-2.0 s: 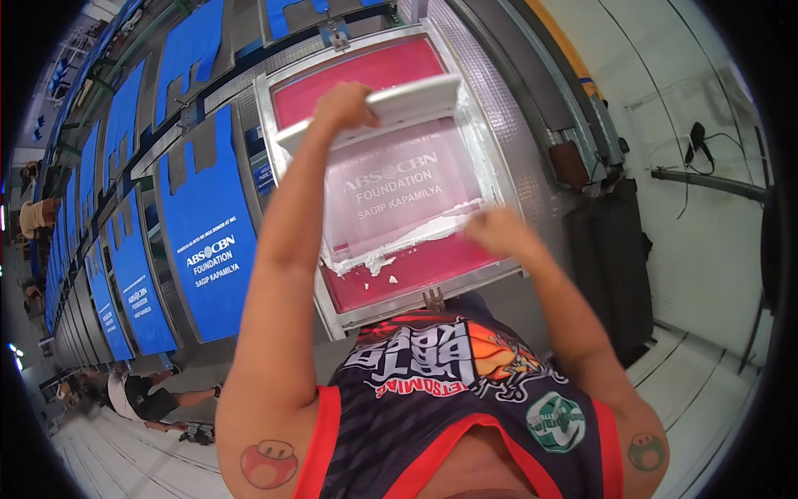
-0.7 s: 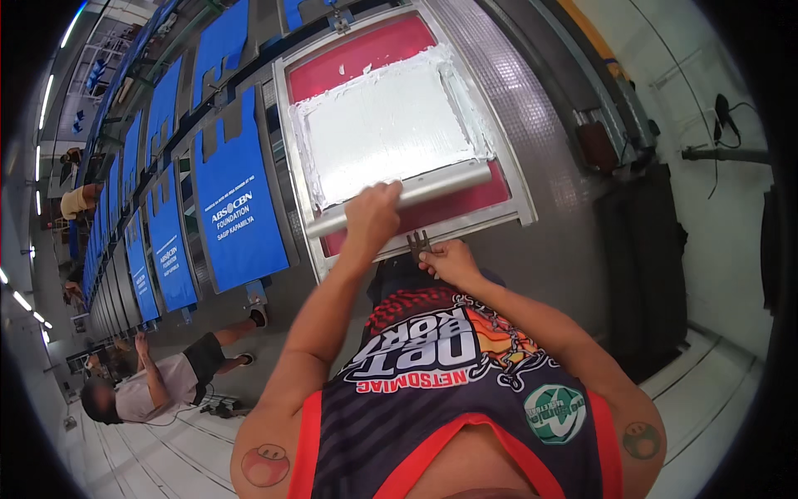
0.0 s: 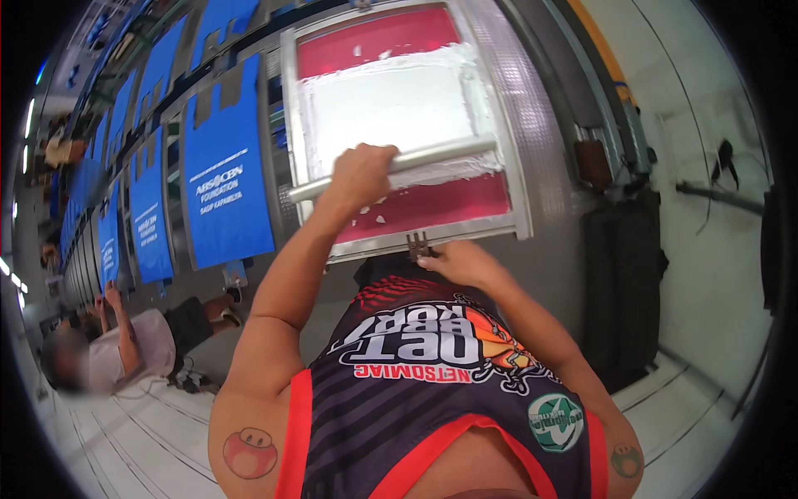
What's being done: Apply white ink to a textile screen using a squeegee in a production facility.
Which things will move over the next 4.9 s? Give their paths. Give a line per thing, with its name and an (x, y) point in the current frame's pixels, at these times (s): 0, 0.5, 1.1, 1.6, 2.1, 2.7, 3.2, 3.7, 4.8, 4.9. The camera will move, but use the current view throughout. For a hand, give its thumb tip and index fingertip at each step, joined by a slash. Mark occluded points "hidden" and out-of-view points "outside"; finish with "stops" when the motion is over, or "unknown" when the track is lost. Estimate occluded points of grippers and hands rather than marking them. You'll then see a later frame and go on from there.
metal-handled squeegee: (394, 166) (402, 177) (395, 96) (393, 83) (385, 52) (387, 68) (408, 190) (400, 166) (559, 157) (556, 159)
aluminium screen frame with red mesh: (397, 122) (391, 124) (391, 124) (391, 124) (404, 134) (410, 138) (403, 127) (405, 123) (551, 114) (551, 116)
left hand: (382, 170)/(395, 156) (344, 189)/(344, 188) (337, 119)/(338, 111) (339, 105)/(333, 94) (383, 62)/(385, 45) (384, 73)/(387, 59) (396, 190)/(401, 184) (318, 197)/(311, 183) (499, 151)/(486, 135) (497, 153)/(484, 139)
right hand: (428, 258)/(437, 252) (476, 155)/(469, 152) (462, 91)/(461, 83) (456, 75)/(452, 69) (424, 262)/(427, 273) (424, 260)/(422, 263) (419, 254)/(419, 259) (522, 166)/(524, 173) (643, 191)/(632, 191) (647, 195)/(636, 194)

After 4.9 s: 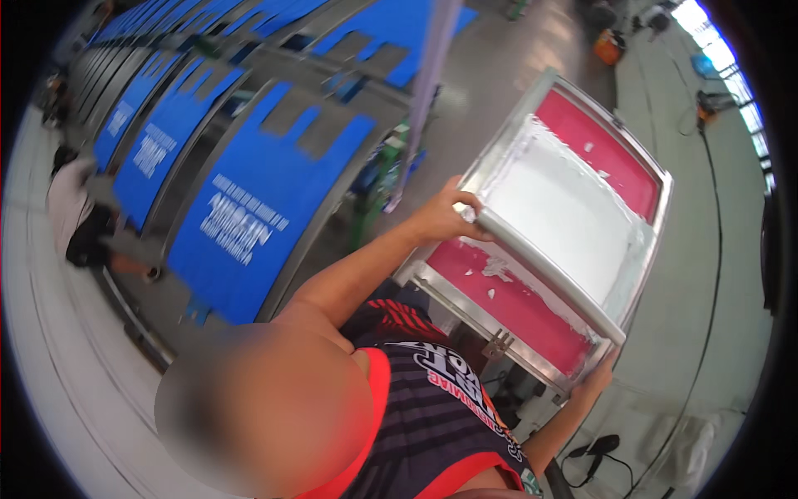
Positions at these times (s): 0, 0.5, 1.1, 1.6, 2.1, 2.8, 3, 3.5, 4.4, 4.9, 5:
metal-handled squeegee: (552, 274) (526, 273) (455, 268) (491, 353) (503, 350) (496, 352) (505, 352) (494, 365) (392, 312) (381, 309) (493, 331)
aluminium screen frame with red mesh: (561, 227) (544, 220) (439, 189) (399, 285) (398, 294) (402, 308) (411, 311) stops
left hand: (486, 240)/(477, 218) (452, 236)/(448, 210) (372, 310)/(350, 296) (448, 434)/(427, 437) (476, 462)/(444, 466) (480, 468)/(451, 478) (486, 468)/(462, 475) (436, 487)/(424, 471) (362, 441)/(334, 439) (363, 449)/(337, 442) (450, 454)/(426, 443)
right hand: (617, 347)/(600, 345) (608, 347)/(588, 347) (586, 231)/(570, 244) (575, 190)/(555, 204) (569, 167)/(546, 173) (567, 171)/(541, 175) (562, 168)/(538, 173) (553, 220)/(534, 215) (450, 151)/(433, 149) (457, 149)/(436, 151) (536, 190)/(511, 192)

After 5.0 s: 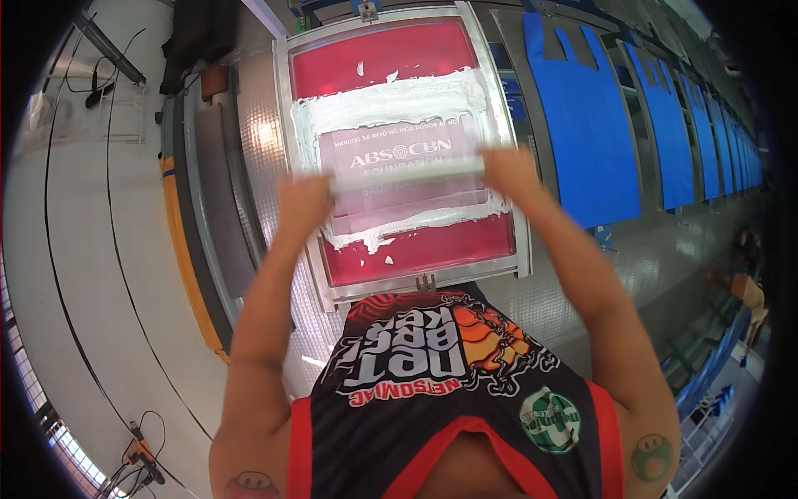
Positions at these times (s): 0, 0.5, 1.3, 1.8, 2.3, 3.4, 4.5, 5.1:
metal-handled squeegee: (407, 176) (401, 89) (378, 65) (413, 232) (387, 194) (565, 157) (579, 109) (582, 185)
aluminium screen frame with red mesh: (404, 150) (404, 150) (402, 162) (391, 140) (387, 139) (542, 122) (546, 129) (546, 129)
left hand: (329, 196)/(332, 179) (364, 106)/(361, 80) (371, 79)/(372, 58) (399, 234)/(406, 223) (313, 232)/(287, 199) (524, 177)/(493, 140) (527, 103)/(534, 94) (527, 195)/(532, 183)
right hand: (490, 170)/(481, 159) (467, 93)/(467, 64) (426, 306)/(423, 310) (418, 284)/(419, 290) (522, 204)/(511, 209) (634, 179)/(622, 183) (617, 116)/(615, 111) (620, 172)/(618, 172)

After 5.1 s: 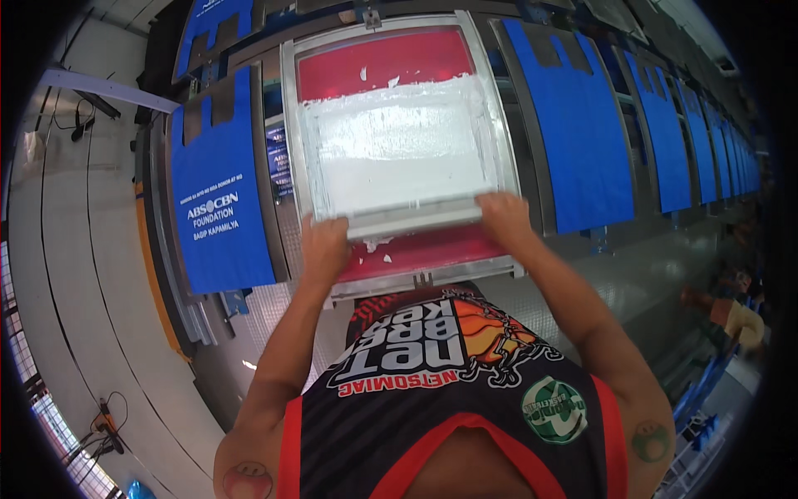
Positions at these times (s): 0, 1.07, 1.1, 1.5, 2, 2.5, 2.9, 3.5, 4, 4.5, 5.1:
metal-handled squeegee: (414, 217) (394, 97) (395, 96) (385, 73) (379, 106) (401, 203) (384, 198) (547, 163) (558, 165) (579, 189) (576, 182)
aluminium screen frame with red mesh: (399, 152) (399, 152) (399, 152) (396, 156) (395, 159) (393, 145) (391, 151) (542, 132) (546, 143) (553, 142) (553, 142)
left hand: (339, 235)/(343, 222) (326, 124)/(326, 114) (327, 115)/(327, 104) (381, 92)/(382, 73) (375, 118)/(376, 95) (357, 229)/(351, 204) (313, 231)/(293, 202) (499, 178)/(471, 151) (518, 181)/(495, 156) (537, 202)/(535, 183) (523, 185)/(521, 174)
right hand: (485, 194)/(483, 194) (469, 110)/(465, 95) (469, 106)/(467, 90) (417, 294)/(418, 301) (420, 293)/(418, 295) (435, 286)/(443, 291) (525, 204)/(514, 209) (634, 197)/(621, 201) (629, 183)/(619, 186) (636, 187)/(646, 165) (618, 182)/(613, 174)

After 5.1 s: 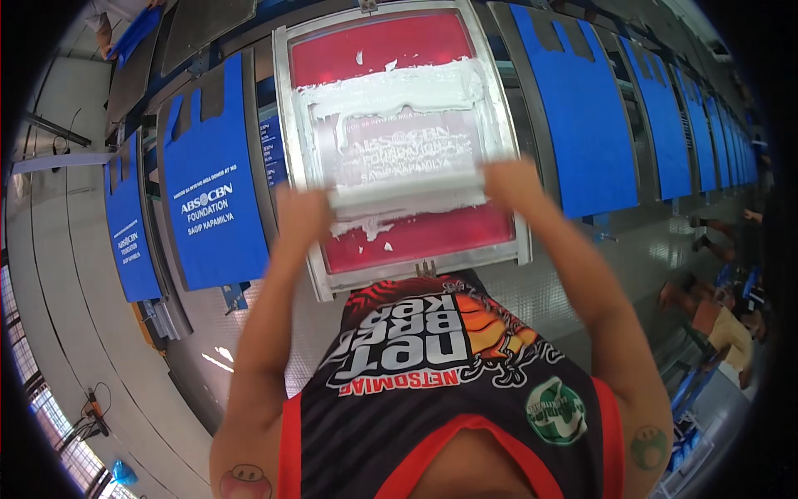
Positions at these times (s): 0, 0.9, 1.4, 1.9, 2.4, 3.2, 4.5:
metal-handled squeegee: (407, 195) (399, 146) (396, 80) (393, 89) (411, 196) (380, 50) (417, 208)
left hand: (324, 210)/(327, 195) (325, 174)/(321, 157) (334, 102)/(329, 76) (330, 116)/(325, 94) (344, 219)/(340, 210) (371, 64)/(372, 42) (394, 212)/(405, 201)
right hand: (491, 185)/(485, 173) (486, 145)/(482, 135) (469, 88)/(464, 68) (469, 90)/(461, 67) (486, 190)/(484, 182) (434, 291)/(442, 293) (421, 276)/(421, 279)

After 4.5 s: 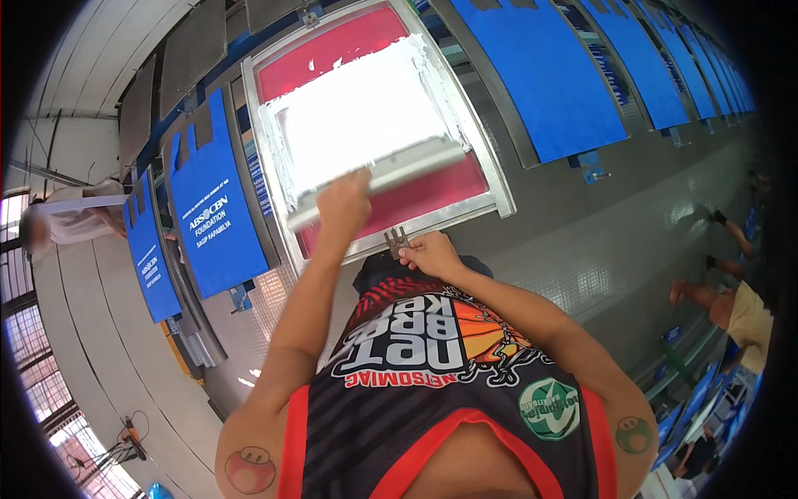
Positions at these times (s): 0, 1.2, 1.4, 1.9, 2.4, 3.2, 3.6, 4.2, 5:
metal-handled squeegee: (378, 182) (575, 140) (630, 148) (602, 127) (569, 122) (557, 121) (561, 117) (558, 94) (574, 142)
aluminium screen frame with red mesh: (365, 125) (534, 88) (585, 99) (560, 96) (546, 88) (533, 86) stops
left hand: (357, 189)/(365, 177) (509, 163)/(483, 144) (579, 164)/(560, 148) (560, 149)/(536, 142) (521, 144)/(504, 135) (512, 143)/(493, 134) (516, 140)/(493, 132) (506, 103)/(509, 89) (519, 149)/(524, 142)
right hand: (402, 252)/(404, 256) (658, 141)/(647, 149) (691, 151)/(682, 156) (650, 122)/(641, 134) (630, 115)/(622, 128) (605, 188)/(601, 197) (584, 190)/(582, 197) (601, 98)/(593, 86) (609, 120)/(606, 121)

